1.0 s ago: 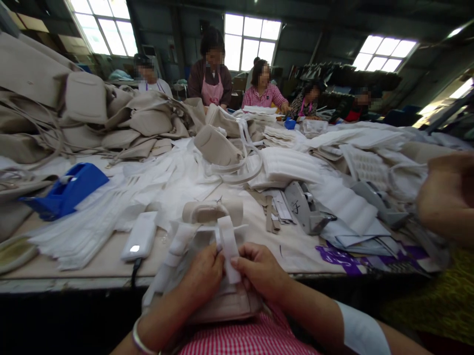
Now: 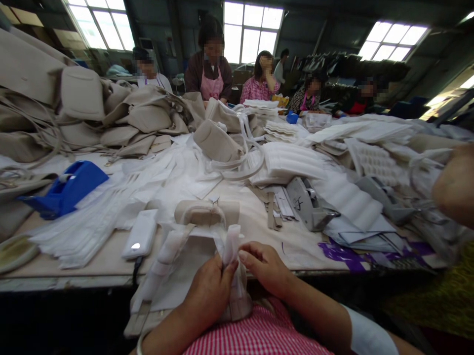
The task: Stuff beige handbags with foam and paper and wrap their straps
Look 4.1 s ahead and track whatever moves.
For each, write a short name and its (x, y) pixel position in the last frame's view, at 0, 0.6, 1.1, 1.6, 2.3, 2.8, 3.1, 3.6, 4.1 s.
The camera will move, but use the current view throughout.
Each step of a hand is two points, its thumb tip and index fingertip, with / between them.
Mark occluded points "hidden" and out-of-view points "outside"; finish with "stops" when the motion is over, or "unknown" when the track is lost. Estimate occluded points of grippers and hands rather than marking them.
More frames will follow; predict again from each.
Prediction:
beige handbag: (196, 271) (195, 269) (199, 256) (201, 253) (197, 262) (205, 270) (206, 269) (200, 272) (193, 276)
short beige leather strip: hidden hidden hidden (273, 215) (252, 224) (247, 252) (245, 250) (238, 249) hidden
left hand: (234, 261)/(236, 262) (230, 269)/(230, 267) (231, 265)/(231, 272) (228, 264)/(230, 266) (231, 267)/(227, 278) (233, 266)/(233, 281) (234, 267)/(232, 283) (236, 267)/(236, 274) (227, 267)/(232, 275)
right hand: (238, 257)/(238, 263) (225, 253)/(223, 251) (250, 235)/(250, 240) (274, 228)/(273, 232) (258, 229)/(254, 235) (256, 250)/(256, 256) (256, 251)/(257, 255) (238, 257)/(233, 262) (223, 271)/(221, 264)

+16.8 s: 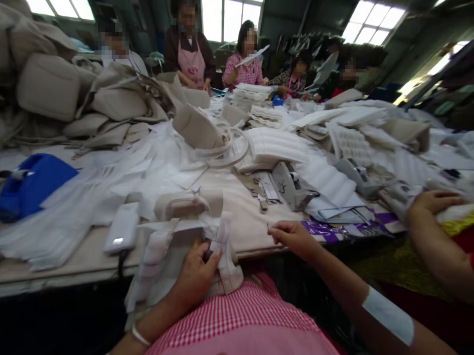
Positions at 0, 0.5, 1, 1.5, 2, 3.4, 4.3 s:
beige handbag: (185, 251) (182, 256) (182, 255) (180, 254) (179, 255) (185, 260) (189, 261)
left hand: (219, 250)/(220, 257) (217, 253)/(217, 260) (215, 255)/(214, 261) (214, 254)/(217, 260) (216, 254)/(221, 261) (111, 259)/(112, 251) (136, 280)/(140, 284)
right hand: (272, 233)/(275, 240) (221, 250)/(227, 263) (217, 250)/(228, 260) (224, 252)/(224, 260) (218, 251)/(218, 255) (229, 244)/(228, 248) (231, 239)/(230, 237)

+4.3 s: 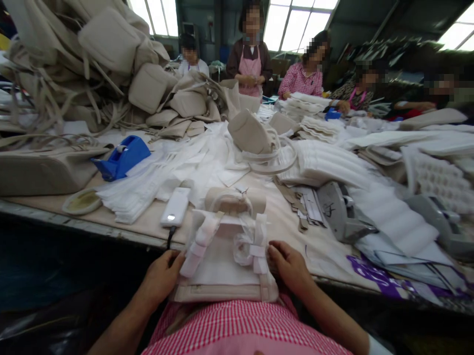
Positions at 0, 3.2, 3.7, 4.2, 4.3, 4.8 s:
beige handbag: (228, 251) hidden (280, 208) (289, 224) (292, 230) (265, 232)

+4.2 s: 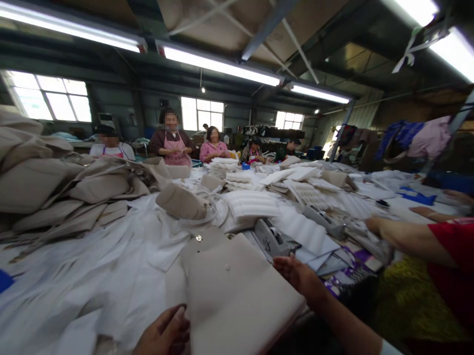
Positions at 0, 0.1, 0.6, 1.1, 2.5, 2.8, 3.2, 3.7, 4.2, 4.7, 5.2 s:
beige handbag: (233, 291) (236, 298) (211, 321) (206, 329) (206, 329) (205, 330) (205, 329) (205, 330) (205, 329) (205, 327) (199, 331)
left hand: (185, 303)/(187, 308) (196, 312)/(199, 311) (172, 307)/(162, 294) (179, 279)/(169, 275) (187, 272)/(187, 276) (198, 293)/(196, 298) (201, 295)/(200, 301) (199, 294)/(200, 303) (201, 289)/(201, 294) outside (157, 283)/(155, 304)
right hand: (293, 256)/(276, 262) (285, 256)/(269, 260) (250, 287)/(248, 264) (230, 271)/(232, 267) (228, 276)/(233, 269) (228, 276)/(232, 269) (228, 276)/(233, 270) (228, 276)/(232, 269) (228, 277)/(233, 269) (227, 277)/(231, 272) (226, 274)/(228, 268)

